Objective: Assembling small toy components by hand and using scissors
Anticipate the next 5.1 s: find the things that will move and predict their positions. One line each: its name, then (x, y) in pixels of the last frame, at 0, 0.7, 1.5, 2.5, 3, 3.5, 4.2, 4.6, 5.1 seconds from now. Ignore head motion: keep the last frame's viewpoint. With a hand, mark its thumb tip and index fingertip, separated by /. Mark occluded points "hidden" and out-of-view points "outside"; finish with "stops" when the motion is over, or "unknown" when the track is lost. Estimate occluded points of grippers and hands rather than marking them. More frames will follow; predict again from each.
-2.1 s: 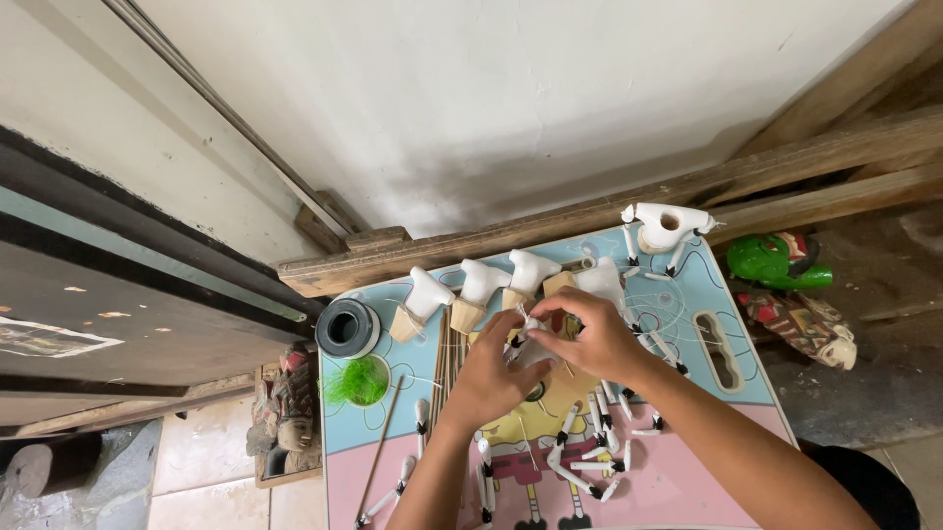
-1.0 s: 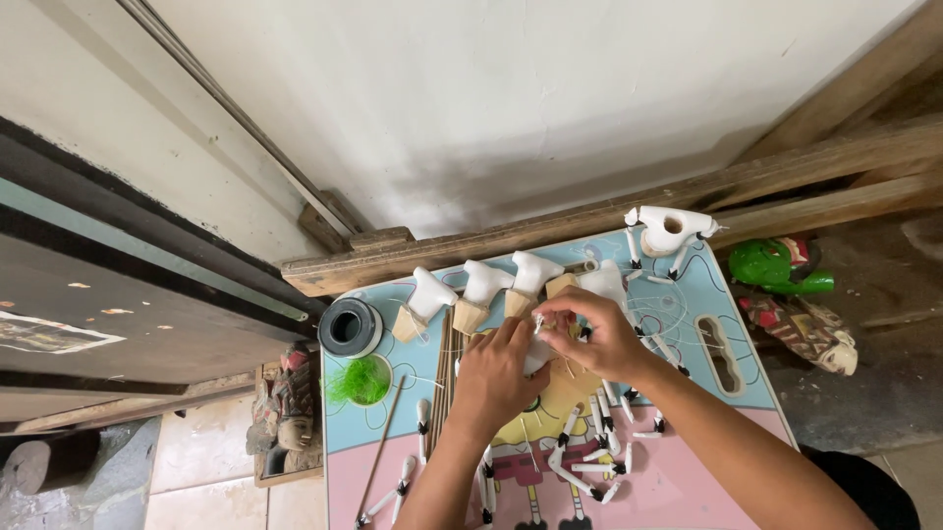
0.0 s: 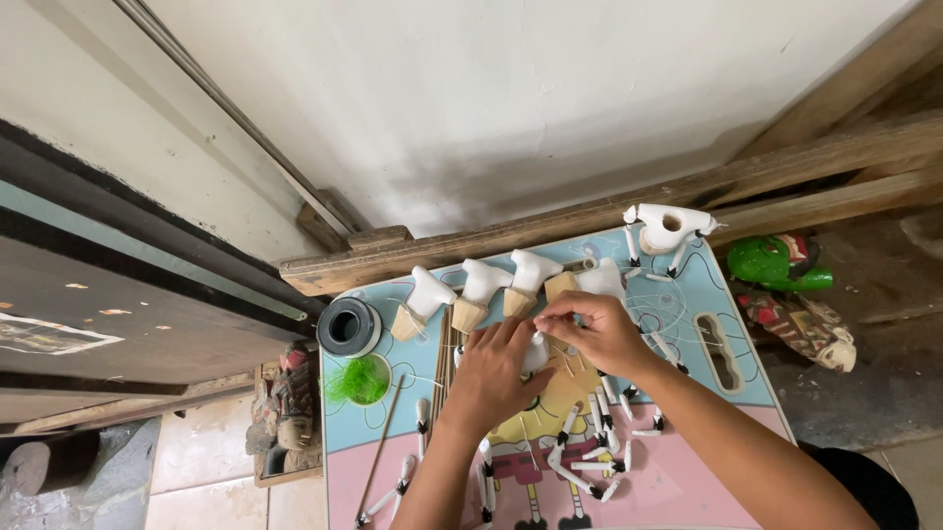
left hand: (550, 371)/(536, 332) (543, 377)/(535, 331) (529, 336)/(531, 336) (530, 342)/(533, 335) (532, 344)/(534, 336) (535, 346)/(534, 337) (538, 360)/(534, 338) (529, 346)/(533, 339) (536, 350)/(533, 344)

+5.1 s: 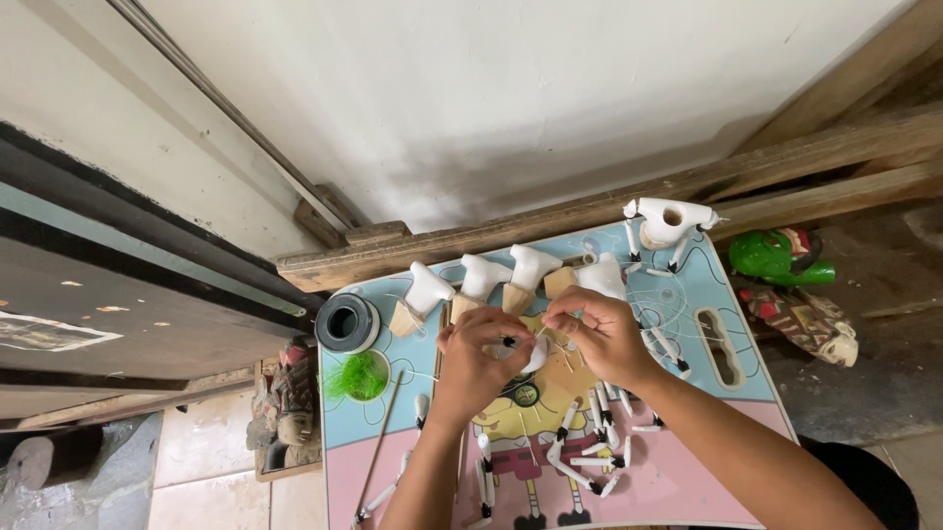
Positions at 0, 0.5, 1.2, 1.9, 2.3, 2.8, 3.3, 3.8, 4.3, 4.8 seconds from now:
black-handled scissors: (520, 392) (520, 392) (520, 392) (520, 392) (520, 392) (515, 393) (533, 391) (552, 356) (555, 357) (569, 339)
short piece of white string: (538, 330) (537, 328) (522, 326) (514, 320) stops
left hand: (535, 346)/(532, 340) (536, 344)/(537, 333) (522, 332)/(519, 328) (513, 325)/(512, 321) (512, 324)/(511, 319) (511, 324)/(510, 317) (511, 325)/(508, 319) (508, 326)/(507, 320) (505, 321)/(508, 317) (503, 315)/(505, 315)
right hand: (549, 316)/(542, 320) (544, 320)/(537, 315) (585, 276)/(572, 270) (569, 370)/(572, 375) (536, 389)/(530, 391) (532, 405)/(538, 395) (564, 392)/(561, 388) (583, 370)/(572, 373) (570, 384)/(537, 364) (596, 341)/(562, 378)

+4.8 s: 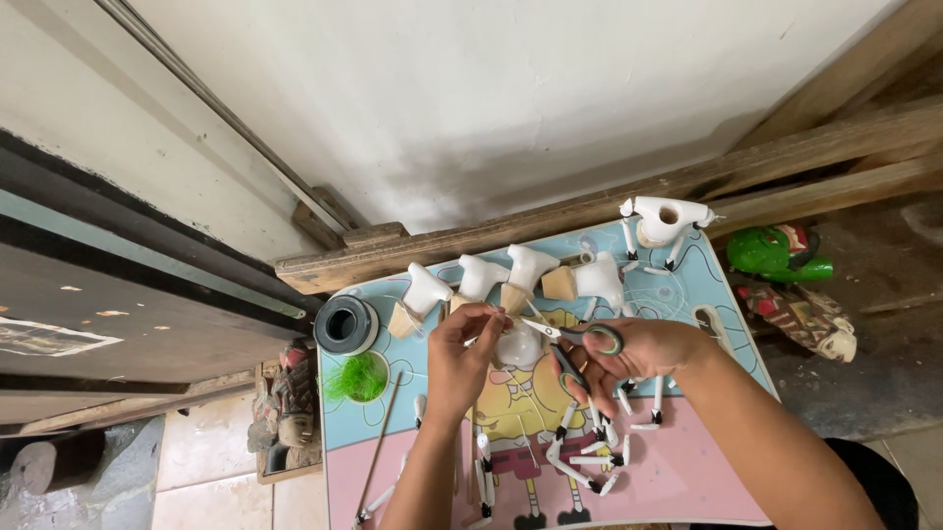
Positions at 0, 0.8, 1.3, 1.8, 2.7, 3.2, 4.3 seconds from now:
black-handled scissors: (564, 340) (581, 327) (574, 333) (573, 327) (569, 325) (565, 327) (558, 327)
right hand: (592, 341)/(560, 378) (606, 305)/(590, 358) (580, 359)/(564, 331) (601, 347)/(584, 318) (606, 338)/(581, 317) (600, 339)/(575, 320) (587, 335)/(565, 314)

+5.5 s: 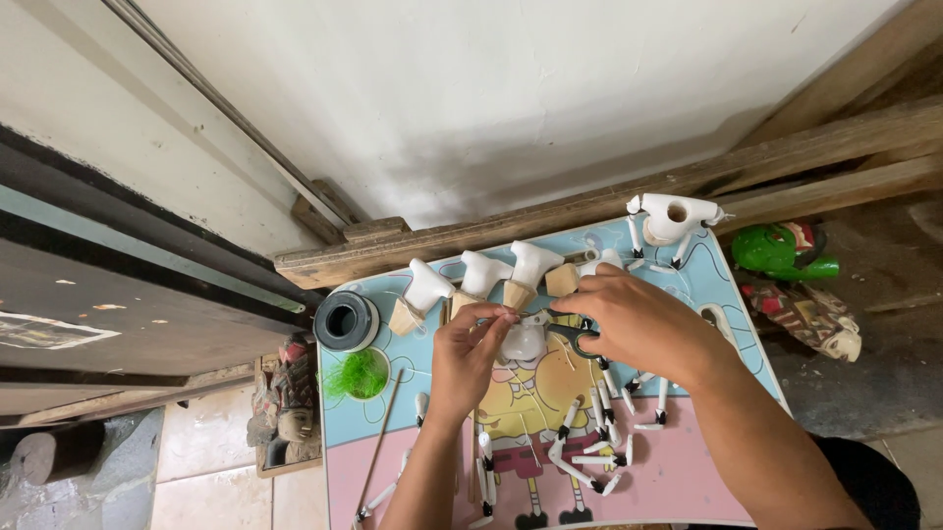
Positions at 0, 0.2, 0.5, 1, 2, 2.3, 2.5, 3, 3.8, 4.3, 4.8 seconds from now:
white puppet torso with jointed arm: (523, 342) (524, 342) (526, 342) (527, 341) (528, 341) (527, 341) (527, 341) (527, 340) (538, 391) stops
black-handled scissors: (561, 328) (562, 329) (563, 329) (563, 330) (565, 328) (563, 328) (564, 328) (563, 328) (575, 303) (557, 330) (552, 339)
short piece of white string: (519, 317) (519, 317) (520, 317) (519, 316) (519, 316) (518, 316) (519, 316) (518, 316) (496, 307) stops
left hand: (513, 318)/(512, 313) (512, 319)/(511, 313) (511, 319)/(512, 313) (512, 318)/(513, 314) (511, 319)/(512, 314) (511, 319)/(512, 315) (511, 320)/(512, 314) (512, 318)/(513, 314) (494, 311)/(493, 306) stops
right hand: (583, 335)/(562, 310) (582, 337)/(562, 309) (582, 337)/(563, 310) (583, 338)/(562, 310) (585, 335)/(566, 311) (586, 338)/(566, 312) (585, 336)/(566, 312) (584, 334)/(565, 312) (607, 324)/(587, 294) (579, 345)/(571, 326) (529, 327)/(533, 321)

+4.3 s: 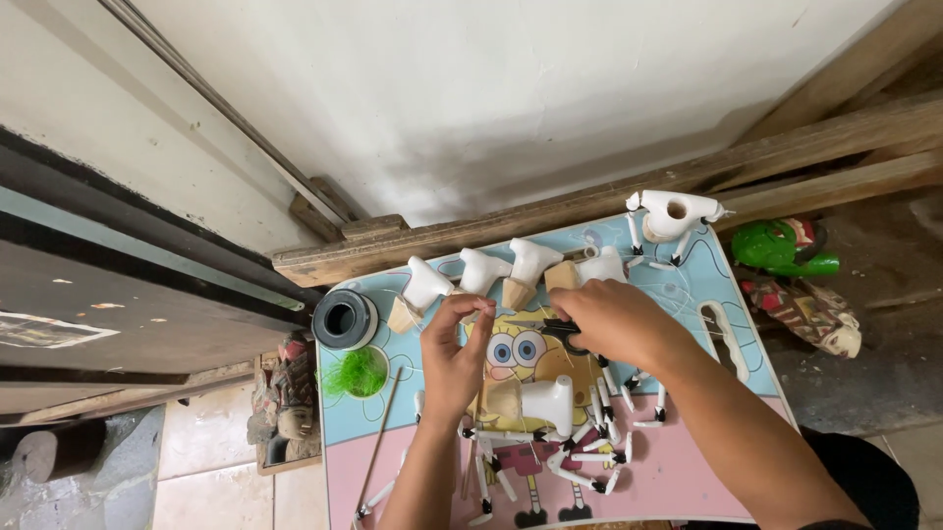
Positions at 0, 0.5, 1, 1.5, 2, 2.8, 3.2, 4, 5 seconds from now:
white puppet torso with jointed arm: (533, 402) (533, 402) (533, 402) (533, 402) (549, 394) (546, 360) (490, 319) (520, 323) (516, 302)
short piece of white string: (495, 306) (501, 308) (533, 308) (663, 276) hidden hidden hidden hidden hidden
left hand: (491, 311)/(490, 308) (495, 309)/(491, 308) (519, 323)/(518, 309) (524, 332)/(528, 320) (546, 450)/(566, 361) (538, 392)/(542, 337) (493, 342)/(484, 293) (491, 345)/(503, 329) (481, 317)/(471, 304)
right hand: (579, 342)/(571, 323) (528, 325)/(532, 318) (548, 307)/(544, 312) (684, 280)/(680, 290) (660, 290)/(659, 297) (619, 295)/(598, 286) (565, 307)/(540, 285) (529, 369)/(502, 296) (532, 331)/(524, 266)

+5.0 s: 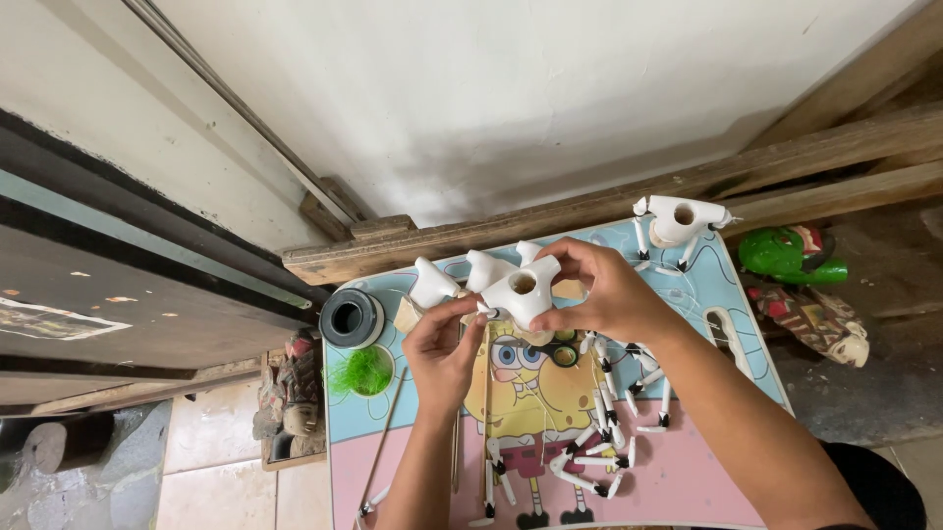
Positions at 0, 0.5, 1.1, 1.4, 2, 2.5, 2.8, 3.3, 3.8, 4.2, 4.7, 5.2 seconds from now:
white puppet torso with jointed arm: (523, 299) (521, 298) (519, 308) (519, 301) (508, 306) (519, 315) (529, 320) (527, 319) (527, 317) (530, 317) (521, 315) (520, 315)
left hand: (486, 318)/(477, 304) (474, 313)/(472, 308) (465, 320)/(468, 321) (471, 315)/(465, 300) (522, 335)/(493, 295) (532, 329)/(512, 300) (538, 334)/(527, 304) (538, 336)/(522, 304) (544, 338)/(521, 306) (544, 340)/(522, 307) (539, 336)/(513, 300) (536, 337)/(512, 301)
right hand: (537, 331)/(530, 268) (538, 333)/(533, 267) (534, 342)/(526, 276) (534, 335)/(531, 271) (522, 341)/(515, 278) (539, 310)/(533, 309) (544, 318)/(540, 316) (540, 311)/(546, 313) (542, 306)/(542, 307) (552, 306)/(544, 307) (552, 309)/(532, 310) (551, 316)/(536, 315)

